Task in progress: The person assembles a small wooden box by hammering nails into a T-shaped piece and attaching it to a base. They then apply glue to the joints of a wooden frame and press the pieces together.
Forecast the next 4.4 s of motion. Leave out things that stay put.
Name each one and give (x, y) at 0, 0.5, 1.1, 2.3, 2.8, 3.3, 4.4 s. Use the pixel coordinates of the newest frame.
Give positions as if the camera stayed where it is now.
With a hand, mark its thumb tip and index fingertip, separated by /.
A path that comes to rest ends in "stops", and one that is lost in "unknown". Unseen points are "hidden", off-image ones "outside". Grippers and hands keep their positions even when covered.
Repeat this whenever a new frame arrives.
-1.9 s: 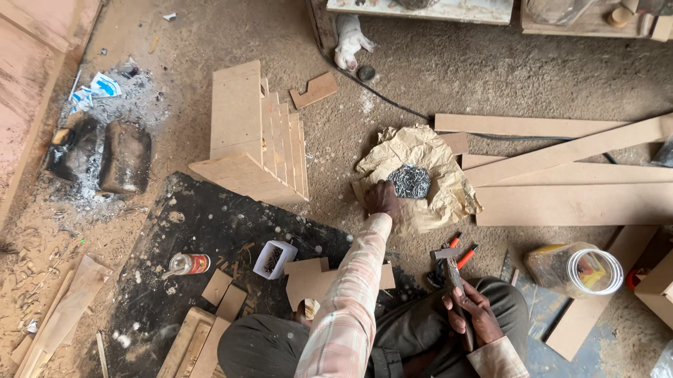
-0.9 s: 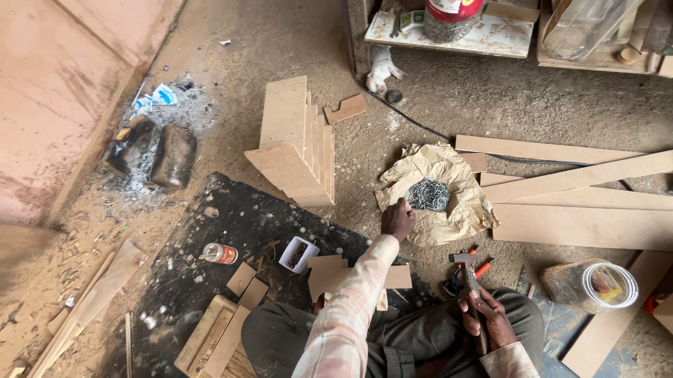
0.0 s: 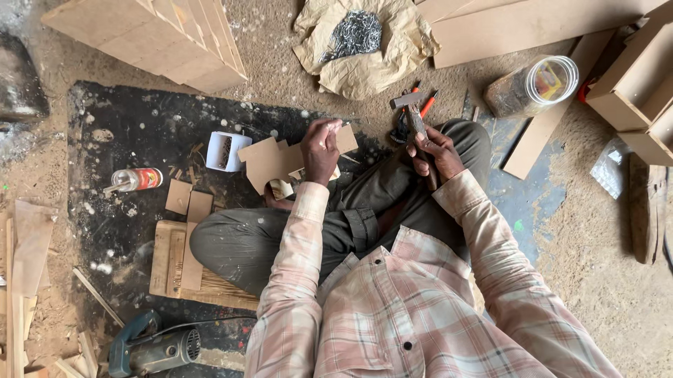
hammer: (417, 126) (418, 126) (418, 127) (407, 129) (370, 139) (373, 138) (376, 137)
left hand: (333, 128)/(338, 120) (342, 131)/(338, 121) (342, 132)/(336, 123) (345, 133)/(339, 128) (348, 134)/(342, 125) (349, 133)/(343, 126) (348, 139)/(342, 123)
right hand: (418, 138)/(409, 129) (419, 137)/(410, 128) (419, 138)/(410, 130) (410, 145)/(408, 120) (384, 162)/(384, 128) stops

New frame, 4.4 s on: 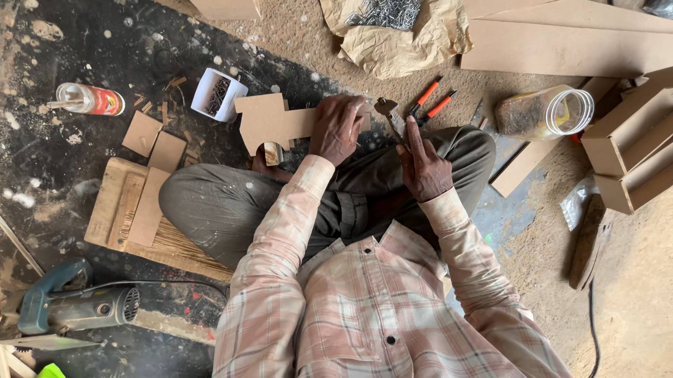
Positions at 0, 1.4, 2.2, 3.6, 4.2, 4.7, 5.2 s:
hammer: (395, 124) (387, 124) (389, 118) (401, 119) (403, 142) stops
small open wooden box: (291, 124) (288, 123) (288, 123) (352, 182) (347, 195) (398, 182) (491, 228)
left hand: (359, 118)/(360, 99) (357, 125)/(354, 107) (357, 123)/(353, 108) (314, 177)/(312, 190) (357, 277)/(331, 275) (445, 288)/(424, 239) (470, 276)/(472, 244)
right hand: (400, 149)/(413, 116) (397, 150)/(407, 116) (398, 146)/(410, 113) (395, 133)/(405, 110) (384, 181)/(378, 169) (425, 219)/(425, 192) (511, 283)/(515, 239)

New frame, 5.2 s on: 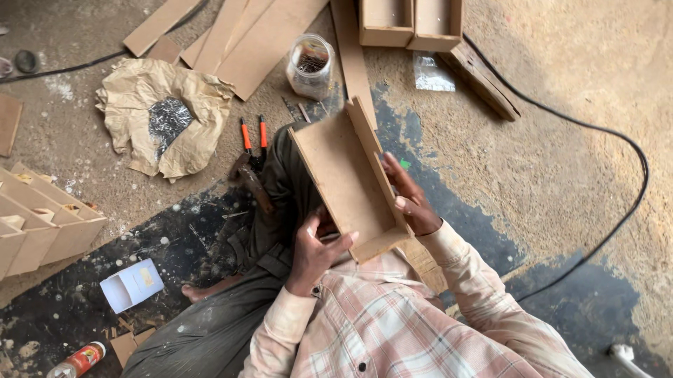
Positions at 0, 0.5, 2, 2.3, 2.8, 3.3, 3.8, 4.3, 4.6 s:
small open wooden box: (347, 181) (428, 123) (493, 14) (460, 33) stops
wooden frame with blocks: outside outside outside outside outside outside outside outside (146, 246)
left hand: (354, 234)/(343, 207) (416, 187)/(393, 150) (387, 185)/(384, 165) (386, 187)/(383, 168) (391, 184)/(387, 165) (152, 206)/(102, 204) outside outside (144, 280)/(138, 271)
right hand: (399, 201)/(388, 160) (447, 187)/(440, 186) (491, 17)/(538, 21) (458, 80)/(506, 40) (456, 128)/(467, 102) (310, 162)/(312, 126) (299, 153)/(308, 114) (298, 152)/(306, 114) (260, 172)/(250, 127)

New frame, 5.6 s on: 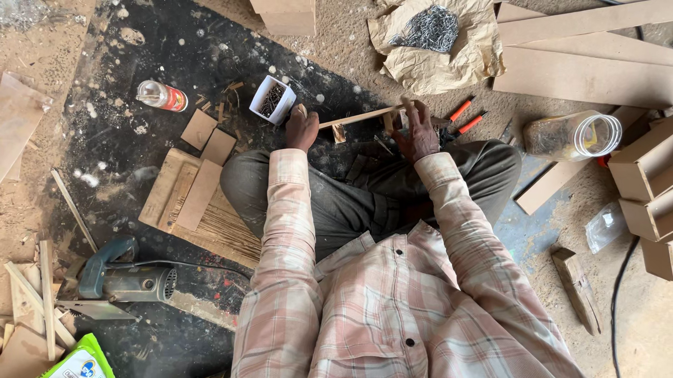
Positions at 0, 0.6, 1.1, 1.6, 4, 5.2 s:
T-shaped wooden panel: hidden hidden outside outside outside (153, 252)
left hand: (315, 104)/(306, 107) (319, 110)/(300, 105) (262, 228)/(253, 222) (288, 243)/(269, 236) outside (200, 308)/(197, 273)
right hand: (386, 131)/(400, 88) (387, 145)/(409, 91) (410, 142)/(414, 120) (446, 134)/(454, 106) (374, 135)/(362, 108) (553, 215)/(597, 199)

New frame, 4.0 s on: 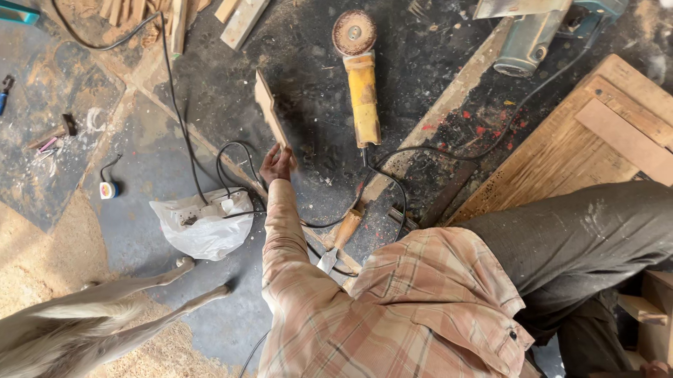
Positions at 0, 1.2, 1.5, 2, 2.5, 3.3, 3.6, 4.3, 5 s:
T-shaped wooden panel: (271, 116) outside outside (599, 180) (602, 176) outside outside (609, 181) (651, 196)
left hand: (291, 139)/(278, 134) (550, 137)/(577, 135) (580, 145)/(593, 159) (534, 149)/(536, 158) (515, 165)/(541, 141) (570, 162)/(607, 134) (571, 165)/(596, 133) (535, 164)/(545, 128) outside
right hand: (637, 347)/outside outside outside outside outside outside outside outside outside

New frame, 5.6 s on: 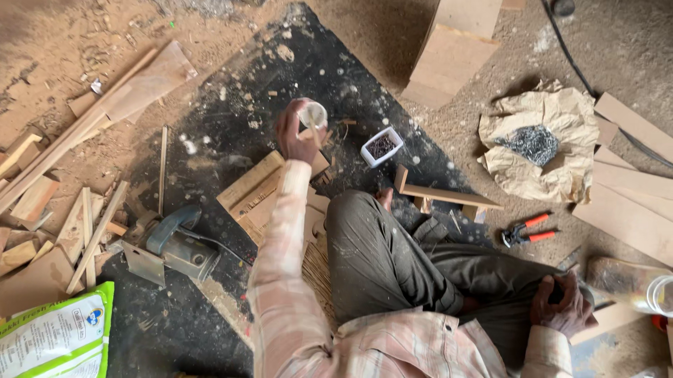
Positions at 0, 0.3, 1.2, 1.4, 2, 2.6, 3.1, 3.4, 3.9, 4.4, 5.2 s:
wooden frame with blocks: (444, 196) (444, 196) (444, 196) (444, 196) (444, 196) (444, 196) (444, 196) (444, 196) (444, 196) (440, 193) (457, 192)
glue bottle with red label: (312, 119) (364, 188) (416, 253) (418, 255) (419, 243) (424, 229) (403, 187) (399, 133) (428, 135) (427, 142) (427, 142)
thin wooden glue stick: (316, 136) (370, 224) (446, 296) (454, 296) (495, 269) (484, 247) (483, 240) (498, 239) (500, 242) (497, 243) (470, 224)
left hand: (325, 123)/(306, 100) (377, 192)/(364, 170) (416, 259)/(422, 236) (417, 259)/(425, 238) (420, 247)/(425, 225) (426, 238)/(431, 211) (413, 199)/(404, 172) (412, 143)/(398, 119) (436, 147)/(426, 115) (385, 195)/(400, 158) (412, 195)/(419, 164)
right hand: (548, 280)/(566, 275) (469, 273)/(492, 250) (441, 294)/(443, 285) (452, 290)/(455, 287) (522, 283)/(522, 273) (520, 253)/(513, 248) (523, 249)/(513, 247) (535, 260)/(530, 255) (530, 267)/(526, 261) (520, 267)/(519, 261) (484, 256)/(484, 241)

